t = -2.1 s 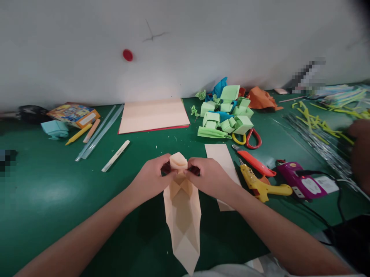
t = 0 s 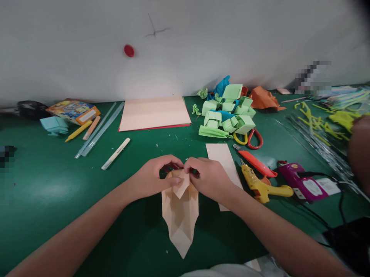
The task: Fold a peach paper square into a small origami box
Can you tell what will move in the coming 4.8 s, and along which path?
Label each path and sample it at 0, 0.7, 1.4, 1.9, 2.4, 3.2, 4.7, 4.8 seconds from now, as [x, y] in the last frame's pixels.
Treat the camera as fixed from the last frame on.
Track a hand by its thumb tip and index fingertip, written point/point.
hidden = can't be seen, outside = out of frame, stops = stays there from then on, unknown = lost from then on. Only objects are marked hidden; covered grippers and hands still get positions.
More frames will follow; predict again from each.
peach paper origami box: [180, 212] [183, 217] [180, 222] [176, 223] [175, 219] [180, 195] [179, 186] [182, 186]
left hand: [181, 178]/[184, 169] [175, 175]/[176, 177] [171, 176]/[174, 181] [165, 181]/[167, 187] [161, 181]/[162, 186] [163, 167]/[154, 175] [164, 162]/[157, 167] [164, 167]/[162, 155]
right hand: [193, 172]/[186, 173] [187, 174]/[185, 175] [185, 176]/[187, 181] [189, 178]/[186, 183] [185, 176]/[184, 180] [177, 172]/[173, 163] [177, 165]/[171, 160] [180, 164]/[173, 160]

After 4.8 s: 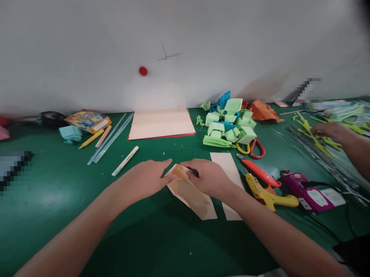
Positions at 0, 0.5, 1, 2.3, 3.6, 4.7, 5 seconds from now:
peach paper origami box: [190, 192] [190, 189] [179, 174] [188, 177] [189, 171] [197, 179] [197, 179]
left hand: [173, 173]/[170, 162] [175, 184]/[176, 174] [186, 198]/[162, 194] [174, 162]/[170, 152] [182, 153]/[171, 158] [197, 174]/[192, 145] [187, 168]/[189, 147]
right hand: [188, 171]/[180, 167] [187, 173]/[179, 169] [193, 171]/[204, 181] [199, 166]/[193, 164] [198, 165]/[189, 163] [197, 168]/[203, 170] [197, 170]/[204, 172]

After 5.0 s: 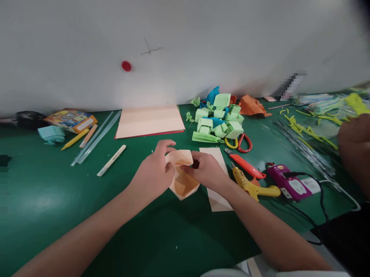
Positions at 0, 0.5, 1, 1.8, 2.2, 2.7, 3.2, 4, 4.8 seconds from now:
peach paper origami box: [183, 176] [179, 183] [182, 182] [190, 166] [183, 173] [183, 178] [183, 181] [183, 178] [181, 177]
left hand: [172, 166]/[174, 145] [176, 167]/[181, 158] [173, 168]/[178, 153] [183, 166]/[185, 166] [178, 167]/[177, 170] [181, 174]/[172, 165] [177, 174]/[175, 177] [176, 170]/[180, 173] [177, 167]/[169, 175]
right hand: [183, 168]/[190, 169] [185, 173]/[185, 173] [187, 170]/[193, 172] [194, 158]/[195, 160] [190, 168]/[194, 168] [187, 175]/[190, 173] [191, 172]/[187, 173] [189, 170]/[189, 170] [187, 169]/[188, 170]

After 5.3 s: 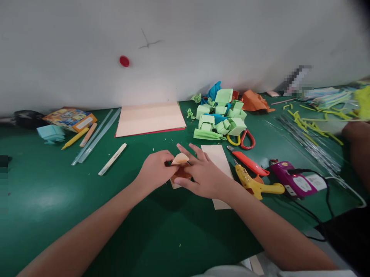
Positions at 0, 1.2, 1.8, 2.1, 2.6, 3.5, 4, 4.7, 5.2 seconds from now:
peach paper origami box: [179, 172] [183, 173] [182, 176] [186, 179] [188, 180] [182, 180] [182, 180] [175, 173] [176, 180]
left hand: [178, 164]/[173, 172] [180, 165]/[178, 166] [180, 167]/[180, 169] [181, 171]/[187, 171] [184, 175]/[187, 169] [172, 168]/[179, 168] [173, 168]/[180, 169] [172, 168]/[179, 166] [174, 171]/[172, 174]
right hand: [175, 181]/[179, 178] [186, 167]/[190, 167] [191, 168]/[188, 167] [193, 168]/[189, 168] [190, 167]/[188, 168] [191, 173]/[180, 169] [189, 173]/[182, 168] [188, 161]/[190, 168] [183, 174]/[193, 174]

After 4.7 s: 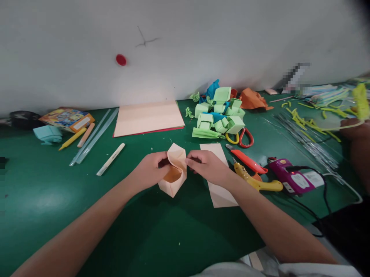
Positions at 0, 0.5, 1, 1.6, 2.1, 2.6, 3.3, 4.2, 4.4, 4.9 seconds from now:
peach paper origami box: [173, 172] [175, 179] [181, 179] [180, 181] [181, 183] [181, 184] [180, 183] [178, 189] [176, 190] [168, 187]
left hand: [171, 167]/[178, 165] [173, 170]/[171, 173] [174, 168]/[171, 175] [174, 174]/[182, 172] [176, 173]/[179, 171] [182, 176]/[179, 177] [169, 173]/[177, 178] [166, 182]/[166, 189] [161, 186]/[163, 190] [161, 180]/[158, 187]
right hand: [187, 160]/[188, 167] [182, 173]/[192, 173] [189, 170]/[192, 172] [191, 170]/[184, 173] [191, 175]/[182, 175] [186, 173]/[185, 176] [183, 173]/[183, 174] [181, 178]/[183, 180] [181, 177]/[182, 181] [173, 175]/[171, 175]

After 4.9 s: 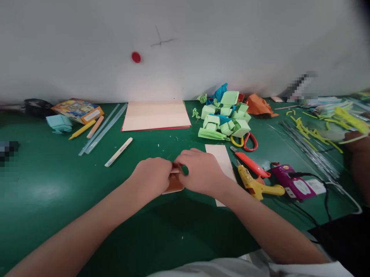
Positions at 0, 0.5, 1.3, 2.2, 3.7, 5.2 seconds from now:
peach paper origami box: [174, 182] [181, 165] [180, 173] [180, 175] [171, 180] [173, 187]
left hand: [168, 175]/[164, 181] [173, 166]/[182, 152] [168, 162]/[188, 151] [168, 165]/[189, 156] [163, 164]/[173, 161] [172, 175]/[190, 167]
right hand: [180, 171]/[178, 171] [179, 170]/[179, 149] [185, 169]/[178, 153] [182, 173]/[174, 158] [179, 186]/[172, 160] [180, 191]/[170, 163]

